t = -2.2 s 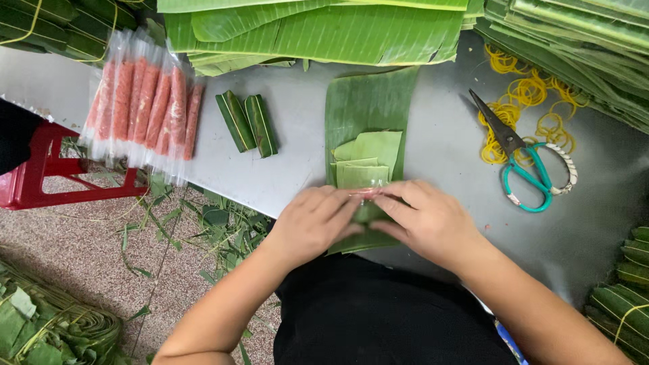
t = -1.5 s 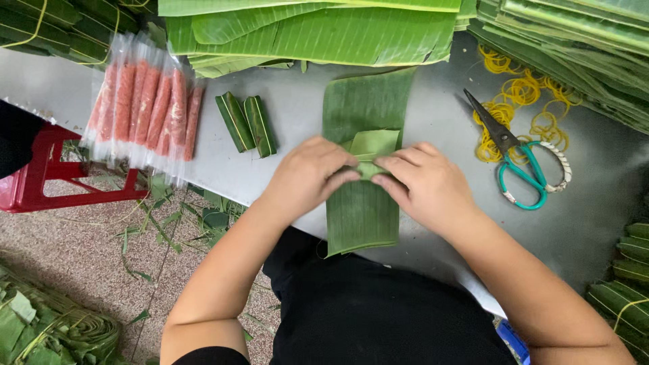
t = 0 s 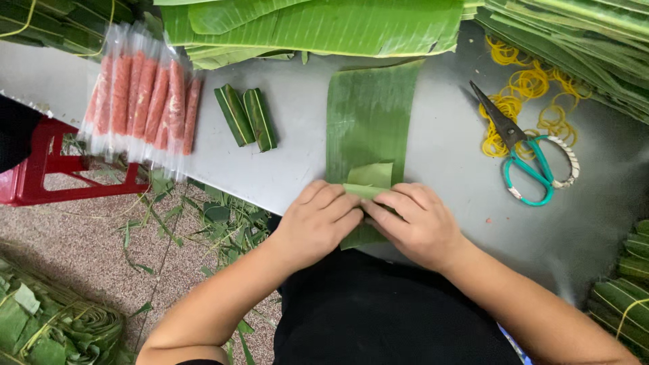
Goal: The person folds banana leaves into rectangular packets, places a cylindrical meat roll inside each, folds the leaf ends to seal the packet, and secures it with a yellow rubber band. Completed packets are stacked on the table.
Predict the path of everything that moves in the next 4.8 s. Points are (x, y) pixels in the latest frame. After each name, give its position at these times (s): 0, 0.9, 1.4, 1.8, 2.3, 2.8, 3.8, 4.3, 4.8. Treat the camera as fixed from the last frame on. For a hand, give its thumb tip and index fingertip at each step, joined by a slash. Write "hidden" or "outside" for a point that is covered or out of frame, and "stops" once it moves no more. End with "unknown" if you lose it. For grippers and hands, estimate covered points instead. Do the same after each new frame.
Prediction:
dark green banana leaf wrapper: (369, 147) (361, 153) (371, 149) (368, 164) (368, 154) (370, 134) (368, 180) (381, 194) (383, 194)
left hand: (351, 222)/(358, 211) (356, 232)/(360, 217) (359, 189)/(355, 177) (357, 201)/(360, 183) (358, 187)/(359, 170) (358, 150)/(362, 124) (378, 195)/(382, 144) (381, 222)/(373, 136) (379, 221)/(379, 163)
right hand: (371, 221)/(367, 202) (377, 237)/(374, 216) (376, 218)/(369, 193) (373, 203)/(374, 181) (373, 186)/(371, 161) (380, 150)/(377, 123) (395, 175)/(388, 126) (381, 234)/(385, 169) (378, 234)/(376, 184)

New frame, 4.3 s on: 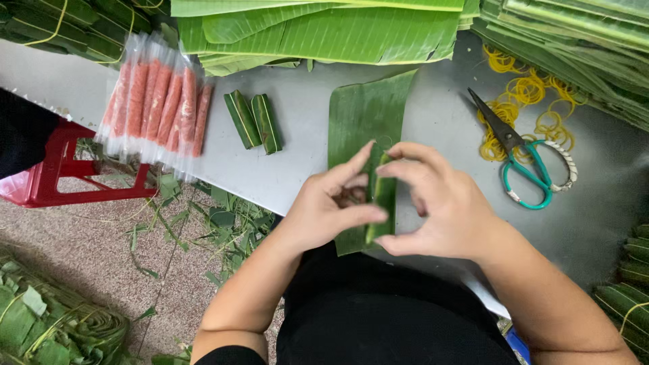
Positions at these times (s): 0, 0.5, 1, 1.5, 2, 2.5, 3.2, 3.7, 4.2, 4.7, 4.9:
dark green banana leaf wrapper: (382, 198) (385, 198) (394, 213) (403, 226) (411, 228) (398, 215) (383, 198) (333, 158) (381, 200) (381, 217) (366, 241)
yellow rubber band: hidden hidden hidden hidden hidden hidden (400, 208) (364, 197) (409, 207) (402, 217) (378, 241)
left hand: (383, 225)/(375, 144) (381, 224)/(380, 169) (370, 226)/(414, 214) (386, 270)/(402, 188) (402, 260)/(403, 184) (399, 257)/(390, 173) (383, 241)/(368, 156) (344, 190)/(356, 141) (401, 239)/(365, 158) (378, 264)/(392, 170) (348, 283)/(377, 186)
right hand: (383, 237)/(387, 174) (380, 236)/(378, 187) (383, 228)/(380, 215) (413, 193)/(395, 185) (411, 198)/(398, 188) (524, 102)/(525, 96) (411, 206)/(407, 209) (397, 257)/(398, 247) (406, 216)/(383, 185) (404, 199)/(385, 192) (401, 203)/(390, 214)

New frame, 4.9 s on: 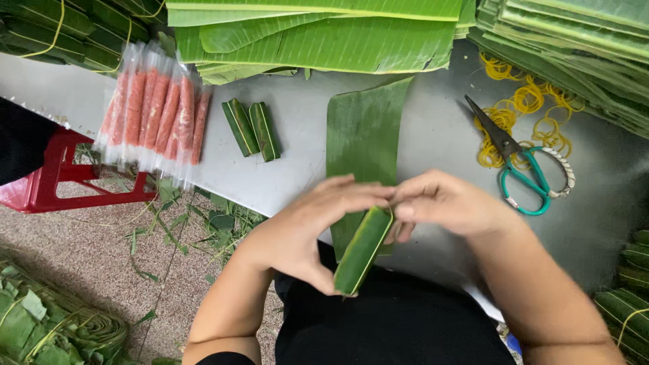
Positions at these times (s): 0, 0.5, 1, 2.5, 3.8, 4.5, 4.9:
dark green banana leaf wrapper: (363, 249) (239, 111) (243, 115) stops
yellow rubber band: (375, 248) (243, 108) (250, 114) stops
large light green banana leaf: (320, 7) (307, 8) (378, 26) (448, 57) (325, 13) stops
small green leaf pieces: hidden hidden hidden (131, 162) (367, 247) (368, 169) (367, 172)
plastic-wrapped pink meat roll: (187, 120) (187, 120) (187, 120) (187, 120) (187, 120) (188, 104) (195, 125)
left hand: (346, 290)/(374, 192) (266, 164)/(239, 120) (326, 171)/(323, 131) (200, 161)/(198, 160) (381, 230)/(385, 229) (204, 112)/(183, 99) (220, 144)/(204, 123)
right hand: (399, 208)/(388, 220) (394, 28)/(404, 5) (444, 17)/outside (456, 103)/(442, 136) (370, 221)/(383, 198) (362, 221)/(341, 198) (356, 221)/(350, 193)

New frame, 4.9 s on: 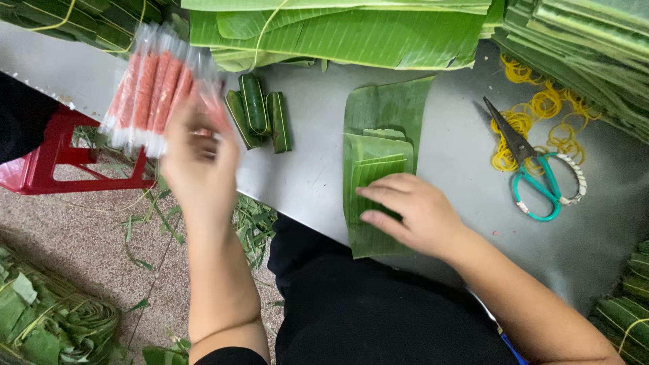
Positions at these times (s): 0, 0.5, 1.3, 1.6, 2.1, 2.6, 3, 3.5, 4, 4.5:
dark green banana leaf wrapper: (383, 162) (383, 162) (383, 162) (383, 162) (386, 169) (391, 156) (395, 150) (393, 140) (392, 126) (396, 133)
small green leaf pieces: (378, 170) (380, 174) (382, 171) (378, 166) (381, 154) (382, 178) (395, 176) (384, 168) hidden hidden
plastic-wrapped pink meat roll: (210, 112) (371, 201) (385, 197) hidden hidden hidden hidden hidden hidden hidden
left hand: (231, 133)/(216, 111) (337, 193)/(355, 199) (378, 206)/(374, 187) (371, 210)/(372, 190) (378, 249)/(380, 233) (373, 236)/(376, 222) (381, 191)/(378, 172) (376, 185)/(374, 167) (378, 163)/(373, 138) (378, 157)/(375, 129)
right hand: (365, 219)/(360, 190) (406, 205)/(397, 213) (395, 212)/(391, 196) (391, 207)/(389, 187) (400, 187)/(386, 166) (393, 242)/(389, 204) (390, 221)/(388, 198) (394, 197)/(389, 176) (398, 168)/(393, 144) (403, 165)/(401, 141)

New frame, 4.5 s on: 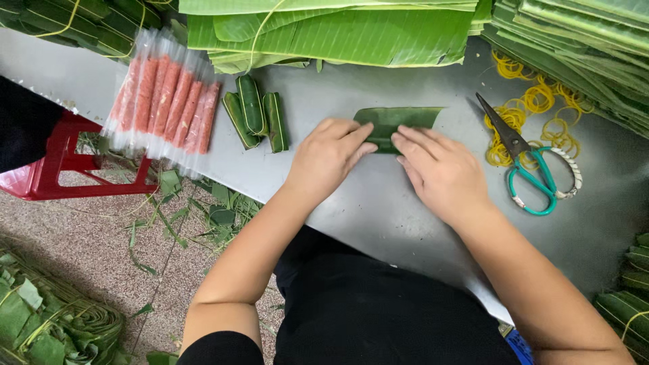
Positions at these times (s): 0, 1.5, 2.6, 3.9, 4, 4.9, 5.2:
dark green banana leaf wrapper: (390, 130) (382, 204) (394, 228) (386, 214) (382, 209) (374, 190) (322, 158)
yellow rubber band: hidden hidden hidden (489, 129) (467, 130) (365, 193) (365, 197)
left hand: (374, 155)/(370, 127) (382, 250)/(374, 171) (382, 267)/(389, 187) (387, 262)/(386, 175) (382, 257)/(382, 172) (373, 237)/(372, 156) (334, 190)/(341, 137)
right hand: (398, 162)/(396, 139) (386, 244)/(381, 188) (403, 193)/(394, 180) (513, 146)/(517, 138) (481, 147)/(490, 141) (386, 239)/(389, 238) (396, 269)/(397, 258)

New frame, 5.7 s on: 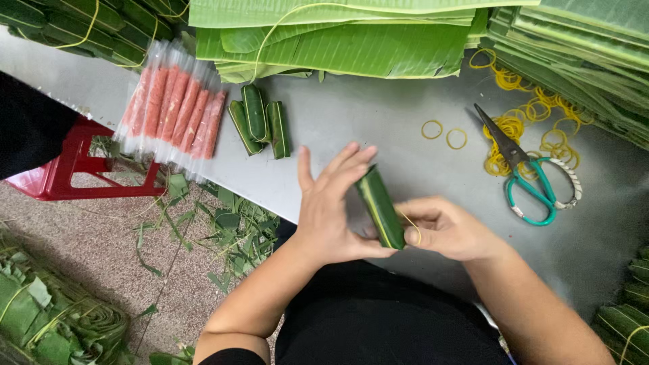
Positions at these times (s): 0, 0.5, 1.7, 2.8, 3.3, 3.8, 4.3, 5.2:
dark green banana leaf wrapper: (381, 208) (370, 238) hidden (225, 110) stops
large light green banana leaf: (363, 9) (363, 9) (283, 116) (439, 110) (470, 123) (361, 181) (250, 144) (176, 216)
yellow rubber band: (406, 223) (392, 239) hidden (230, 111) stops
ribbed rectangular banana leaf piece: hidden hidden hidden (339, 165) (366, 167) (343, 159) stops
left hand: (397, 244)/(360, 167) (370, 283)/(387, 191) (315, 121)/(338, 96) (301, 138)/(311, 130) (373, 180)/(332, 134) (336, 161)/(345, 156) (265, 144)/(275, 116) (193, 197)/(206, 180)
right hand: (401, 233)/(377, 208) (402, 203)/(385, 210) (357, 215)/(356, 196) (469, 181)/(456, 204) (498, 214)/(480, 209) (461, 188)/(426, 205) (490, 168)/(478, 187) (278, 268)/(270, 217)

